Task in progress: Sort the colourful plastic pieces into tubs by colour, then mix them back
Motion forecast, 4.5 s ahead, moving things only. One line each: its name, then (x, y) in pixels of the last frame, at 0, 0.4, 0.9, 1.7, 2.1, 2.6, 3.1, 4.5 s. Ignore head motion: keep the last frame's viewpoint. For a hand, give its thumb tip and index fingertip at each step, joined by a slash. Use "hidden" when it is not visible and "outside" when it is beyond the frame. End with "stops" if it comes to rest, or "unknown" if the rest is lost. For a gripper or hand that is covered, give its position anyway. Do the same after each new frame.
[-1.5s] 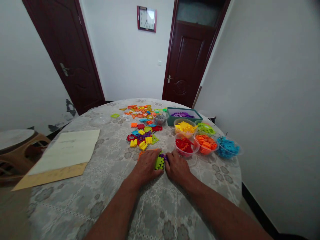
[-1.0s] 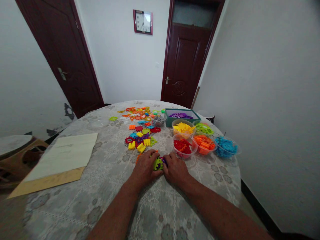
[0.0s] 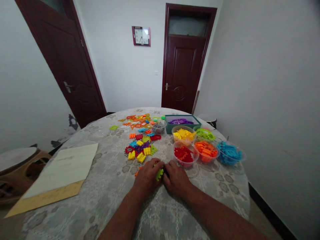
purple ridged block: (165, 170) (166, 169) (163, 169) (165, 169) (167, 170) (169, 170) (172, 171) hidden
purple ridged block: hidden hidden hidden (156, 183) (156, 186) (157, 188) (165, 178) hidden
lime green toothed frame piece: (160, 174) (159, 170) (152, 163) (143, 158) (139, 157) (140, 158) stops
left hand: (159, 175)/(164, 166) (158, 170)/(163, 161) (156, 163)/(154, 154) (152, 158)/(145, 153) (147, 158)/(142, 153) (147, 159)/(142, 154) (147, 159)/(142, 155) (146, 160)/(144, 153)
right hand: (165, 174)/(163, 171) (165, 171)/(162, 168) (164, 172)/(160, 166) (164, 173)/(162, 167) (163, 186)/(156, 181) (162, 192)/(155, 188) (171, 176)/(166, 175) (178, 118)/(178, 114)

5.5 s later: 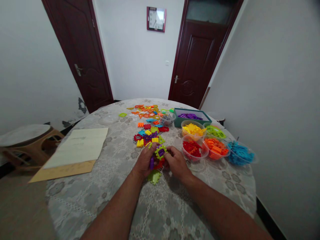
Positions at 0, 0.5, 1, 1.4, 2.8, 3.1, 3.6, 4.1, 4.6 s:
lime green toothed frame piece: (161, 153) (161, 152) (163, 147) (204, 125) hidden hidden hidden hidden hidden
lime green toothed piece: hidden hidden (150, 146) (150, 145) (153, 146) (153, 146) (155, 146) (155, 148) (157, 149)
left hand: (158, 144)/(159, 146) (161, 149)/(159, 148) (159, 147)/(155, 147) (157, 147)/(154, 147) (159, 149)/(156, 145) (159, 149)/(157, 145) (159, 150)/(158, 146) (159, 152)/(160, 146) (162, 153)/(163, 148)
right hand: (164, 154)/(163, 153) (164, 153)/(162, 153) (166, 150)/(165, 145) (206, 128)/(204, 123) (219, 131)/(218, 129) (217, 130)/(214, 125) (213, 131)/(207, 128) (191, 141)/(186, 137) (162, 163)/(161, 160)

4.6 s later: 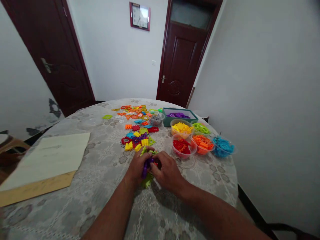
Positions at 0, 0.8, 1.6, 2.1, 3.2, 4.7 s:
small purple piece: (150, 161) (184, 108) hidden hidden hidden hidden
lime green toothed piece: (147, 151) (145, 150) (150, 158) (154, 153) (198, 126) hidden
lime green toothed plate: hidden hidden (142, 155) hidden (152, 151) (202, 121)
left hand: (153, 154)/(154, 150) (150, 151)/(150, 149) (140, 143)/(151, 149) unknown
right hand: (154, 165)/(152, 162) (185, 112)/(184, 109) (155, 160)/(153, 157) (160, 156)/(158, 152) (204, 128)/(202, 127) (207, 121)/(205, 117)

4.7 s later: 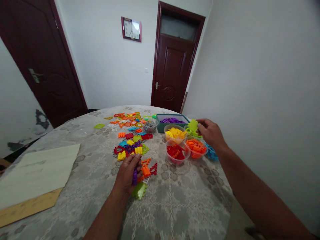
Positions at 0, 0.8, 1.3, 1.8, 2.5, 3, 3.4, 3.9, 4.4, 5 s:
purple ridged block: (135, 177) (133, 177) (138, 172) (144, 177) hidden hidden hidden hidden hidden hidden
red triangular toothed piece: (154, 170) (154, 170) (154, 170) (154, 170) (154, 170) hidden hidden hidden hidden (141, 172)
orange ridged block: (146, 171) (146, 171) (146, 171) (146, 171) (146, 171) (147, 173) (147, 172) (145, 176) (146, 176) (134, 172)
flat orange toothed piece: (146, 162) (146, 162) (146, 162) (146, 162) (146, 162) (146, 162) (142, 167) hidden hidden hidden
right hand: (197, 126)/(195, 122) (194, 124)/(192, 124) (146, 174)/(143, 166) (149, 183)/(142, 178) (176, 122)/(173, 120) (152, 167)/(147, 157) (150, 168)/(145, 162) (148, 171)/(141, 169) (150, 171)/(142, 167) (145, 174)/(140, 167)

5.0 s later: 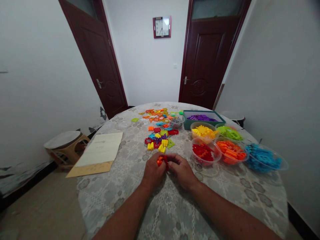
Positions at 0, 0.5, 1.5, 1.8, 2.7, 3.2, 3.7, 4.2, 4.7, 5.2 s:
solid green square toothed tile: hidden hidden (147, 163) (146, 163) (149, 163) (150, 164) (154, 162) (160, 161) (156, 157) (160, 160)
red triangular toothed piece: (166, 162) (162, 159) (147, 152) (146, 152) (148, 152) hidden hidden hidden hidden (163, 152)
small white lattice piece: hidden hidden hidden (156, 164) (170, 176) (164, 156) (165, 156) (168, 149) hidden hidden
flat orange toothed piece: hidden hidden (141, 153) (140, 153) (141, 154) (149, 153) (157, 153) (165, 152) (163, 151) (195, 141)
left hand: (163, 163)/(166, 159) (160, 161)/(162, 155) (147, 153)/(144, 150) (146, 152)/(144, 149) (150, 153)/(148, 149) (153, 153)/(152, 150) (156, 150)/(154, 149) (162, 150)/(161, 147) (158, 148)/(159, 145) (163, 148)/(161, 147)
right hand: (169, 165)/(165, 157) (165, 167)/(161, 159) (170, 167)/(164, 162) (162, 172)/(155, 163) (171, 172)/(166, 173) (166, 155)/(163, 150) (168, 154)/(167, 153) (171, 151)/(170, 147) (167, 154)/(166, 149) (197, 143)/(193, 138)

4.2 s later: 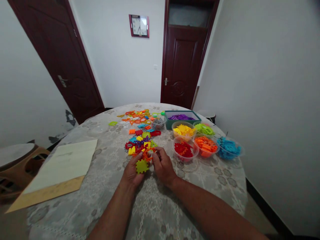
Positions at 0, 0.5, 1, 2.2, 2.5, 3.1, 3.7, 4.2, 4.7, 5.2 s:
solid green square toothed tile: (142, 167) (138, 163) (143, 166) (148, 170) (149, 170) (148, 171) (205, 124) hidden hidden hidden
red triangular toothed piece: hidden hidden (146, 156) (174, 142) hidden hidden hidden hidden hidden hidden
orange ridged block: hidden hidden hidden hidden hidden (146, 162) (146, 166) (145, 166) (148, 169) (149, 165)
flat orange toothed piece: (147, 157) (145, 155) (176, 141) hidden hidden hidden hidden hidden hidden hidden
flat orange toothed piece: hidden hidden hidden (149, 160) (151, 160) (151, 160) (152, 160) (150, 159) (152, 160) (159, 158)
left hand: (144, 154)/(143, 152) (140, 153)/(140, 150) (144, 152)/(142, 151) (146, 150)/(152, 156) (143, 149)/(152, 156) (147, 152)/(151, 155) (146, 155)/(152, 153) (146, 153)/(151, 153) (151, 154)/(155, 154) (149, 158)/(155, 153)
right hand: (153, 154)/(152, 151) (149, 158)/(148, 152) (178, 143)/(174, 138) (179, 143)/(176, 142) (185, 140)/(184, 138) (152, 168)/(152, 169) (210, 125)/(208, 122) (205, 129)/(200, 126) (156, 162)/(151, 154) (161, 160)/(158, 152)

